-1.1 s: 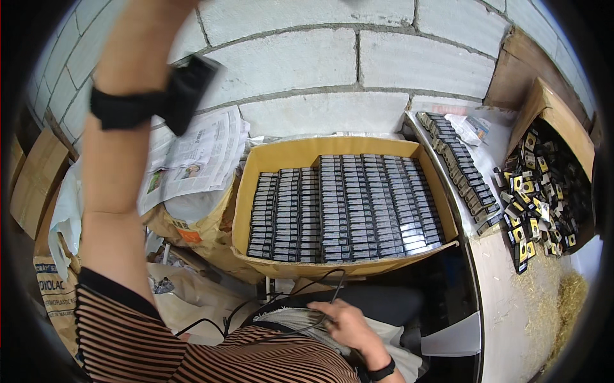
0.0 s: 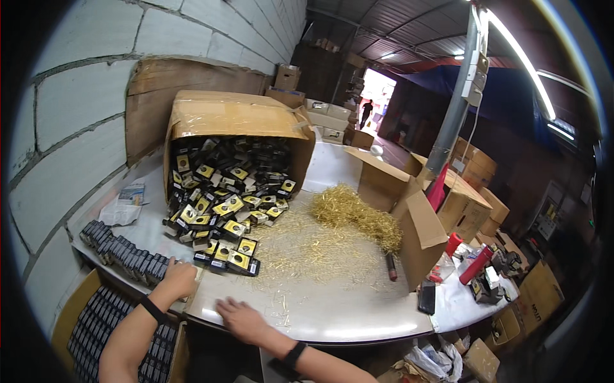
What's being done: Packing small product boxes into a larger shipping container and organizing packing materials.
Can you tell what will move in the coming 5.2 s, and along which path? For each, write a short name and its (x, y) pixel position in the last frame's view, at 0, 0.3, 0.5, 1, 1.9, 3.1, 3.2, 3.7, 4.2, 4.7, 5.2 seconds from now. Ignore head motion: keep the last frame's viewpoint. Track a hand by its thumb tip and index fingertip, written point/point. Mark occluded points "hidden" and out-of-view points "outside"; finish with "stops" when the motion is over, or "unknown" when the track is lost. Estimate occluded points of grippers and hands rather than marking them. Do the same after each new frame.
small black and yellow product box: (243, 263) (243, 263) (252, 262) (273, 275) outside outside outside (282, 372) outside outside (261, 348)
small bunch of gold pins: hidden hidden hidden hidden (286, 306) outside outside (291, 365) hidden hidden hidden
left hand: (196, 284)/(192, 277) (224, 263)/(222, 249) (241, 263)/(246, 256) (275, 288)/(269, 282) outside outside outside/(279, 380) (271, 377)/(267, 356) outside/(280, 377) outside/(262, 351) (265, 332)/(257, 322)
right hand: (228, 319)/(220, 304) (303, 312)/(307, 294) (297, 290)/(309, 274) (291, 305)/(302, 285) (278, 324)/(282, 308) outside/(287, 378) outside/(282, 380) (301, 365)/(296, 359) (292, 368)/(276, 357) (281, 371)/(277, 367) (271, 328)/(266, 323)

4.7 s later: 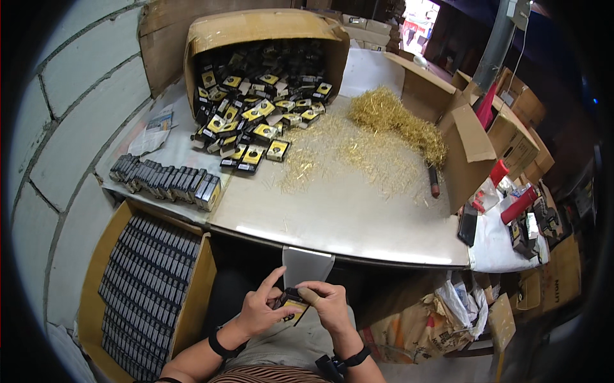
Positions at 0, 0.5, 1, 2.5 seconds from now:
small black and yellow product box: (293, 306) (277, 260) hidden (221, 202)
small black and yellow product box: (250, 159) (250, 159) hidden (295, 317)
left hand: (299, 309)/(281, 266) (284, 242)/(277, 230) (259, 162)/(256, 158) (290, 318)/(297, 305)
right hand: (300, 291)/(296, 286) (293, 238)/(289, 232) (309, 204)/(311, 186) (317, 278)/(306, 258)

